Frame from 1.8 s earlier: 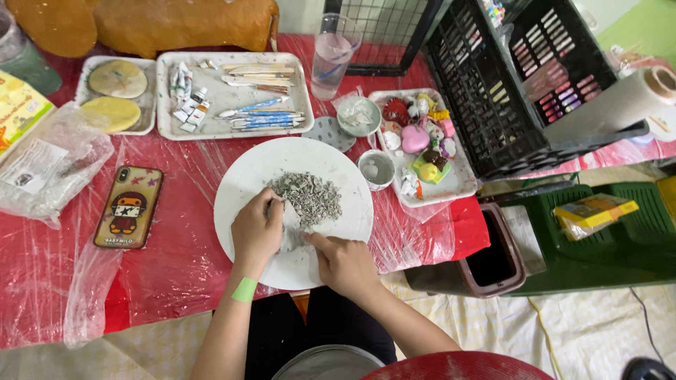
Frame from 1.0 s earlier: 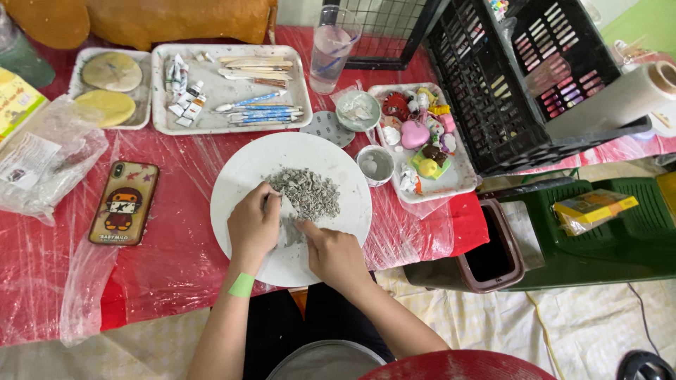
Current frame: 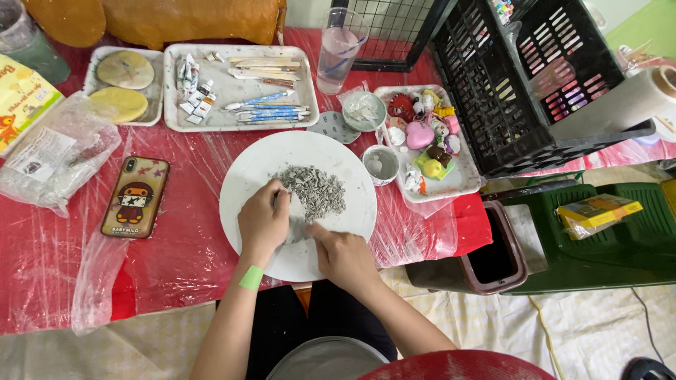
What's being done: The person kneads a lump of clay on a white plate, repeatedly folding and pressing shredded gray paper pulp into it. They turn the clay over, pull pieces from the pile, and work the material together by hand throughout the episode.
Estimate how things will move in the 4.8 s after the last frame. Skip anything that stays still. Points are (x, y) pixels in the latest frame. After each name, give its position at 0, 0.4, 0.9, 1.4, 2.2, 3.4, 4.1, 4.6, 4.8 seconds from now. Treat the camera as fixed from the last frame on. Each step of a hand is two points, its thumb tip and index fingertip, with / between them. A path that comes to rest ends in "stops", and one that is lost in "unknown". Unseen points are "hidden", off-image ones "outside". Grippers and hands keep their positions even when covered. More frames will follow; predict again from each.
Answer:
right hand: (319, 242)/(310, 231) (313, 228)/(304, 218) (321, 238)/(309, 224) (323, 236)/(310, 223) (307, 227)/(300, 215) (311, 237)/(301, 225) (310, 250)/(298, 237) (309, 233)/(298, 219) (312, 246)/(303, 235)

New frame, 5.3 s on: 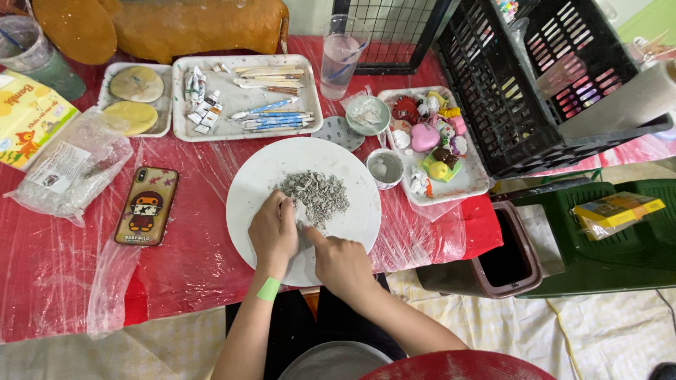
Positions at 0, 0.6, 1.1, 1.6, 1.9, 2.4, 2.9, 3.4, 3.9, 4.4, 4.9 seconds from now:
right hand: (322, 247)/(309, 230) (326, 248)/(316, 235) (321, 232)/(312, 221) (320, 219)/(314, 209) (328, 240)/(323, 229) (327, 230)/(323, 220) (325, 233)/(323, 222) (320, 220)/(320, 207) (329, 230)/(329, 218) (330, 233)/(332, 222) (337, 236)/(334, 226)

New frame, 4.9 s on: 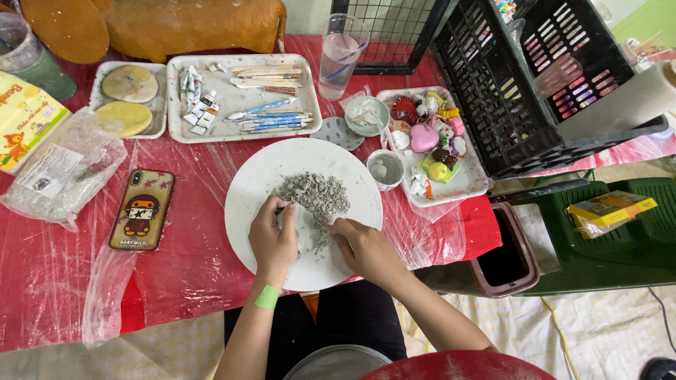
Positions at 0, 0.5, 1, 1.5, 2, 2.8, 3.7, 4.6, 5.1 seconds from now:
left hand: (290, 205)/(288, 212) (297, 205)/(290, 212) (291, 201)/(284, 206) (289, 205)/(282, 211) (288, 208)/(283, 212) (282, 207)/(280, 209) (277, 207)/(277, 208) stops
right hand: (337, 238)/(333, 228) (335, 239)/(331, 230) (328, 234)/(324, 227) (317, 235)/(315, 225) (330, 231)/(331, 225) (329, 245)/(328, 238) (314, 217)/(311, 207) (318, 232)/(313, 223) (328, 228)/(326, 219)

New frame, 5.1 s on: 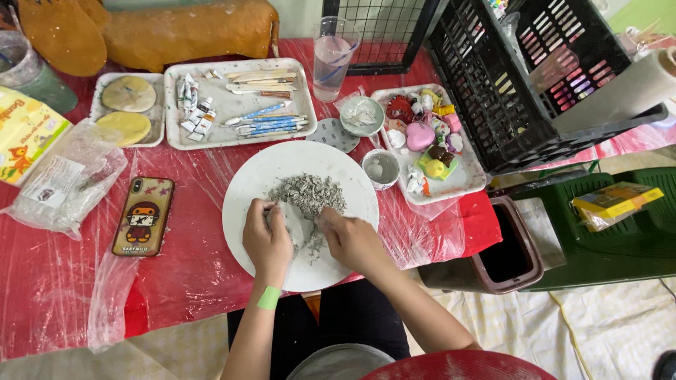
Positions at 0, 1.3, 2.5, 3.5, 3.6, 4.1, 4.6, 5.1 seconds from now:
gray clay lump: (290, 225) (264, 215) (263, 210) (266, 210) (265, 211) (268, 214) stops
left hand: (275, 206)/(275, 207) (275, 201)/(263, 196) (271, 195)/(264, 189) (268, 191)/(261, 187) (267, 193)/(259, 190) (269, 195)/(262, 191) (273, 193)/(267, 190) (266, 198)/(263, 195)
right hand: (327, 228)/(325, 219) (314, 227)/(299, 214) (308, 222)/(295, 213) (317, 225)/(304, 213) (317, 224)/(306, 213) (305, 223)/(292, 212) (312, 226)/(300, 216) (315, 227)/(307, 219)

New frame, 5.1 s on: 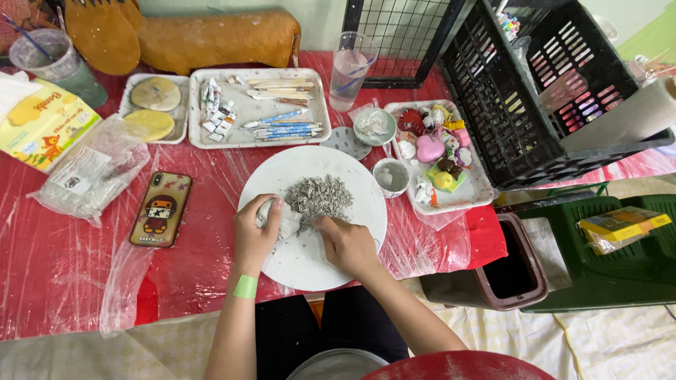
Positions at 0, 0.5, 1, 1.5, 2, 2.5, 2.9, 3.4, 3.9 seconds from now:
gray clay lump: (279, 218) (282, 220) (277, 218) (249, 227) (243, 237) (238, 248) (244, 249) (253, 244) (287, 229)
wooden loop sculpting tool: hidden hidden hidden (355, 272) (375, 252) (324, 284) (345, 288) (386, 242) (403, 243)
left hand: (279, 201)/(275, 198) (277, 200)/(276, 197) (270, 201)/(271, 200) (219, 212)/(233, 207) (211, 225)/(227, 218) (206, 234)/(222, 228) (209, 236)/(224, 230) (216, 244)/(233, 233) (267, 212)/(275, 211)
right hand: (323, 232)/(316, 224) (309, 225)/(300, 214) (326, 234)/(319, 226) (360, 263)/(357, 275) (360, 234)/(343, 246) (303, 258)/(289, 268) (324, 257)/(305, 267) (400, 213)/(381, 204) (405, 217)/(394, 221)

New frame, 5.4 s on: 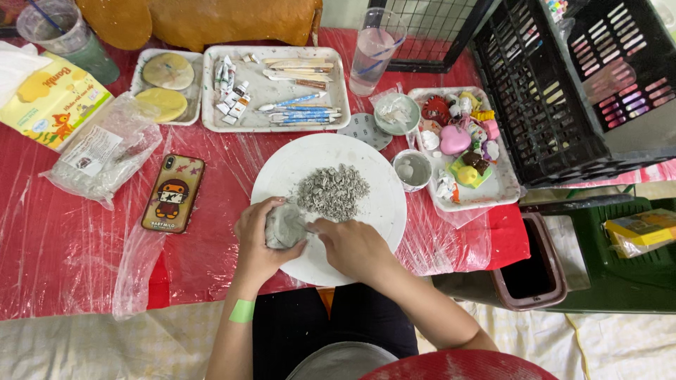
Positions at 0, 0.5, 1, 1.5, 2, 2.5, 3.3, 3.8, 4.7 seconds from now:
gray clay lump: (284, 227) (285, 224) (294, 205) (285, 213) (286, 222) (282, 221) (287, 220) (298, 225) (293, 223)
wooden loop sculpting tool: (312, 231) (332, 228) (328, 225) (320, 228) (299, 228) (298, 222) (301, 240) (312, 220) (313, 220)
left hand: (304, 243)/(279, 202) (302, 235)/(276, 202) (273, 201)/(288, 181) (276, 217)/(270, 186) (271, 204)/(276, 197) (266, 208)/(270, 198) (278, 206)/(283, 200) (297, 213)/(295, 203) (284, 209)/(288, 201)
right hand: (323, 238)/(311, 228) (336, 238)/(327, 223) (330, 241)/(321, 215) (322, 238)/(310, 213) (305, 242)/(296, 221) (301, 233)/(294, 215) (300, 248)/(297, 230) (309, 226)/(305, 213) (311, 229)/(304, 209)

